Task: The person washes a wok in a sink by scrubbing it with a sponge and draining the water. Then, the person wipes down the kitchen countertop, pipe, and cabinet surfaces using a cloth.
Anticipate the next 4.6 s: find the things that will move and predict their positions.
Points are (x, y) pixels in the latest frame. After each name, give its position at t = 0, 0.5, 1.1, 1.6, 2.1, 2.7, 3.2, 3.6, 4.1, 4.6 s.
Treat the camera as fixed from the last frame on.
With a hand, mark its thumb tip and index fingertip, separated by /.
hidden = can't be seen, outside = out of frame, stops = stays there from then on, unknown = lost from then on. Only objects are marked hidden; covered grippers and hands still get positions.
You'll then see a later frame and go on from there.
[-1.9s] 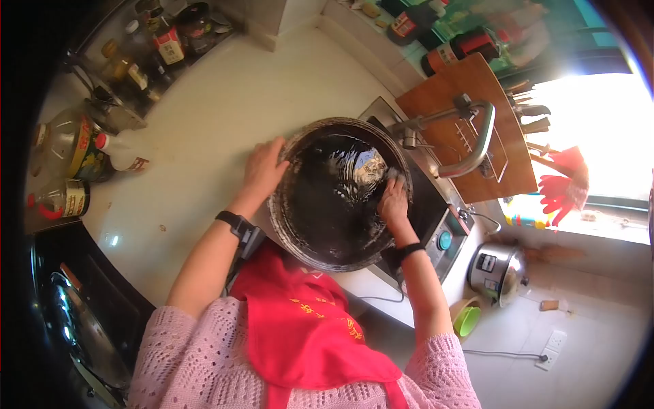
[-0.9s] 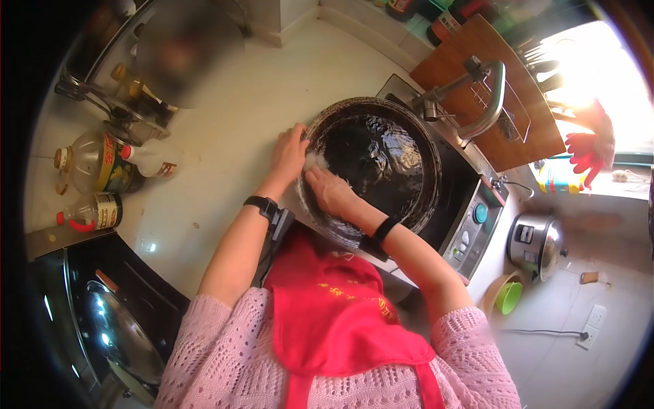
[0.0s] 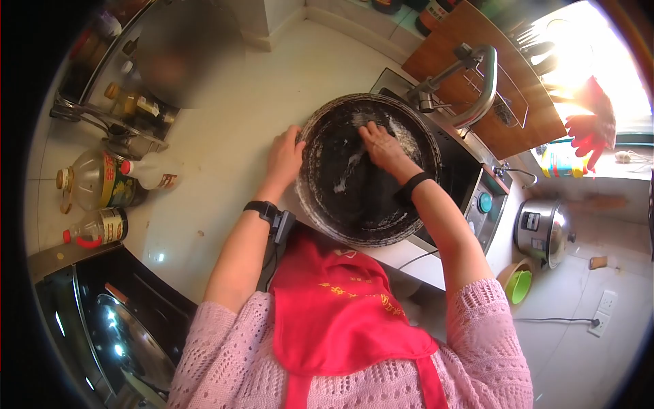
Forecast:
black two-handled wok: (368, 170) (371, 171) (372, 170) (371, 171) (367, 169) (380, 174) (382, 177) (395, 176) (405, 191) (407, 190)
whitish scrubbing sponge: (362, 122) (356, 159) (377, 159) (418, 186) (470, 229) stops
left hand: (303, 142)/(298, 131) (304, 141)/(299, 130) (302, 141)/(300, 130) (299, 142)/(300, 131) (296, 145)/(282, 145) (301, 131)/(301, 140) (389, 70)/(379, 91) (464, 48)/(423, 58) (516, 67)/(471, 72) (544, 91)/(498, 91)
right hand: (370, 143)/(364, 134) (363, 190)/(358, 179) (392, 195)/(393, 175) (447, 209)/(452, 202) (463, 201)/(464, 198) (438, 176)/(437, 178) (408, 182)/(400, 195) (396, 200)/(392, 205) (387, 219)/(387, 216) (384, 203)/(389, 212)

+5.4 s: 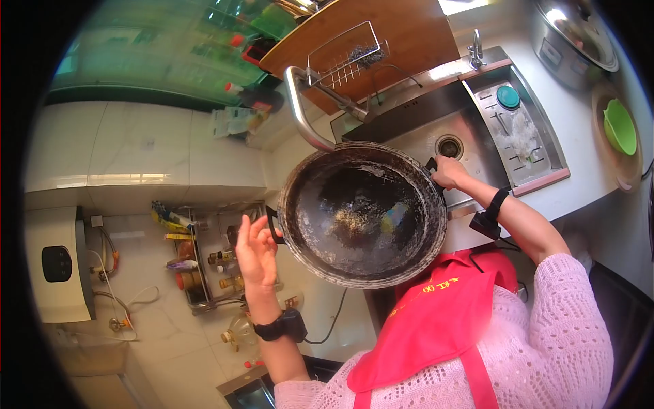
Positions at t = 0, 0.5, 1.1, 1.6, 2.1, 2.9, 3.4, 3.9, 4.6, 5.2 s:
black two-handled wok: (362, 215) (375, 209) (374, 206) (376, 206) (376, 206) (373, 208) (377, 205) (378, 205) (365, 219) (360, 223)
left hand: (242, 218)/(268, 219) (291, 238)/(303, 237) (304, 243)/(315, 240) (321, 248)/(318, 240) (322, 247)/(317, 239) (323, 248)/(318, 240) (323, 248)/(323, 242) (320, 246)/(322, 241) (255, 248)/(283, 245) (291, 270)/(306, 269)
right hand: (434, 176)/(437, 170) (433, 156)/(434, 150) (425, 149)/(422, 143) (423, 148)/(428, 145) (420, 149)/(428, 148) (418, 149)/(422, 145) (424, 148)/(428, 147) (426, 151)/(427, 151) (426, 169)/(428, 167) (397, 167)/(399, 160)

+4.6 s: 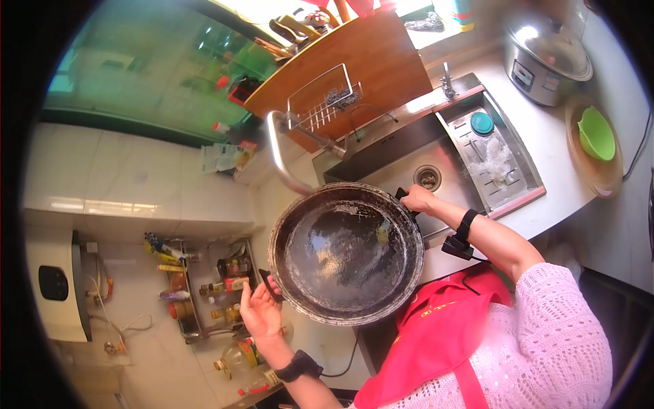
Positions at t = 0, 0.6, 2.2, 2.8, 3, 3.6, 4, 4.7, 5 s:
black two-handled wok: (345, 254) (342, 257) (329, 270) stops
left hand: (244, 282)/(270, 279) (279, 302)/(293, 300) (299, 332)/(301, 331) outside outside outside outside outside outside
right hand: (402, 202)/(405, 200) (375, 202)/(377, 195) (401, 215)/(398, 204) (401, 283)/(399, 284) (394, 358)/(391, 353) outside outside outside outside

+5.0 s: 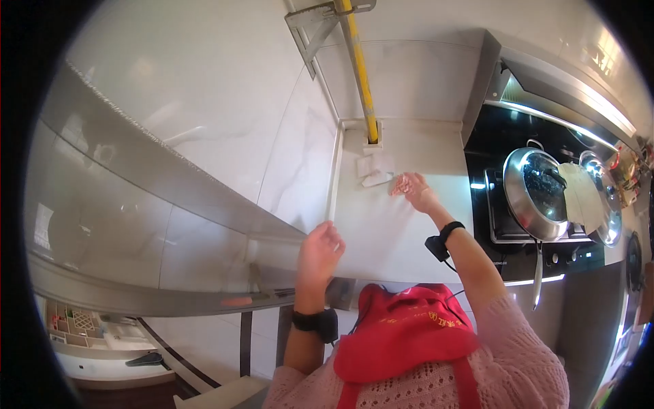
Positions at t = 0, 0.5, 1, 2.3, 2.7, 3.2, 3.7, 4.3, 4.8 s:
pink patterned cloth: (403, 185) (423, 231) (497, 249) (472, 257) (473, 257) (473, 257) (476, 256) stops
white folded paper towel: (375, 170) (375, 170) (380, 168) (428, 198) (423, 204) (423, 190) (412, 199) (425, 168) (439, 179)
left hand: (326, 225)/(329, 226) (344, 203)/(349, 199) (386, 180)/(372, 160) (413, 191)/(412, 195) (400, 201)/(398, 203) (400, 185)/(394, 185) (394, 204)/(393, 206) (405, 197)/(405, 200) (405, 180)/(410, 188)
right hand: (408, 191)/(408, 177) (429, 233)/(431, 229) (501, 246)/(502, 248) (476, 250)/(477, 248) stops

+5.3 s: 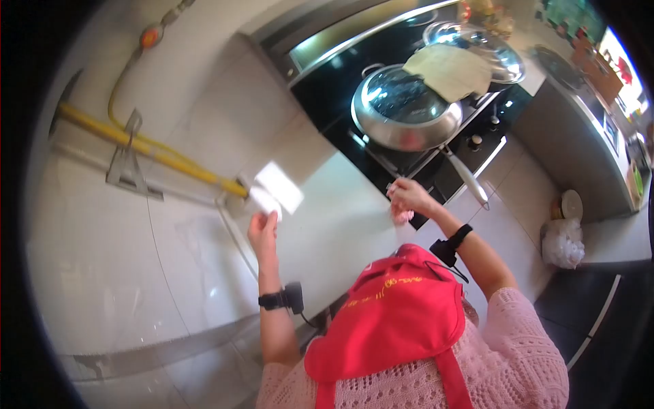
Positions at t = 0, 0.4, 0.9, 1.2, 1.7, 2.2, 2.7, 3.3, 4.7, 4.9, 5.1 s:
pink patterned cloth: (400, 208) (398, 179) (451, 179) (434, 187) (356, 211) (303, 228) (248, 265) (231, 265) (234, 196) (238, 203) (263, 217)
white folded paper towel: (276, 190) (345, 197) (395, 202) (405, 202) (394, 213) stops
left hand: (274, 213)/(272, 217) (339, 221)/(329, 217) (379, 215)/(381, 205) (400, 217)/(396, 192) (338, 223)/(340, 212) (277, 238)/(275, 235) (252, 257)/(251, 254) (221, 264)/(232, 255) (238, 198)/(239, 199) (243, 203)/(244, 204) (262, 218)/(264, 219)
right hand: (392, 190)/(390, 193) (412, 162)/(403, 164) (459, 165)/(456, 148) (451, 168)/(441, 160) (357, 183)/(349, 188) (314, 217)/(308, 213) (267, 272)/(259, 269) (303, 197)/(303, 188) (320, 176)/(319, 156) stops

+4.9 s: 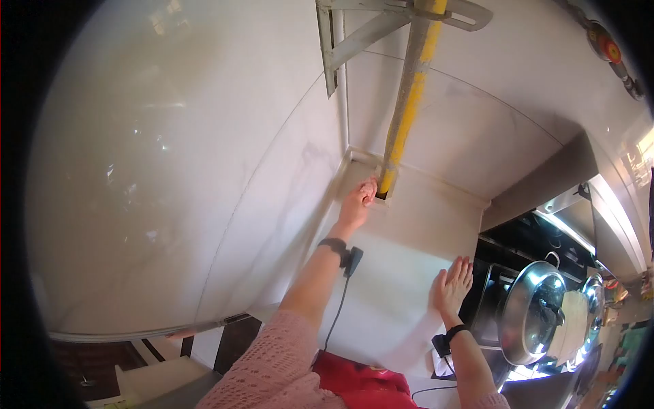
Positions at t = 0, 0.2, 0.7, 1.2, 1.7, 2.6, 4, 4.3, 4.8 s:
pink patterned cloth: (368, 190) (372, 235) (367, 158) (374, 159) (369, 190) (402, 162) (348, 186) (358, 154) (361, 148)
left hand: (372, 196)/(372, 200) (369, 234)/(371, 237) (368, 156)/(369, 148) (377, 163)/(381, 163) (368, 188)/(374, 186) (404, 171)/(406, 162) (352, 184)/(353, 184) (355, 153)/(357, 141) (363, 151)/(364, 149)

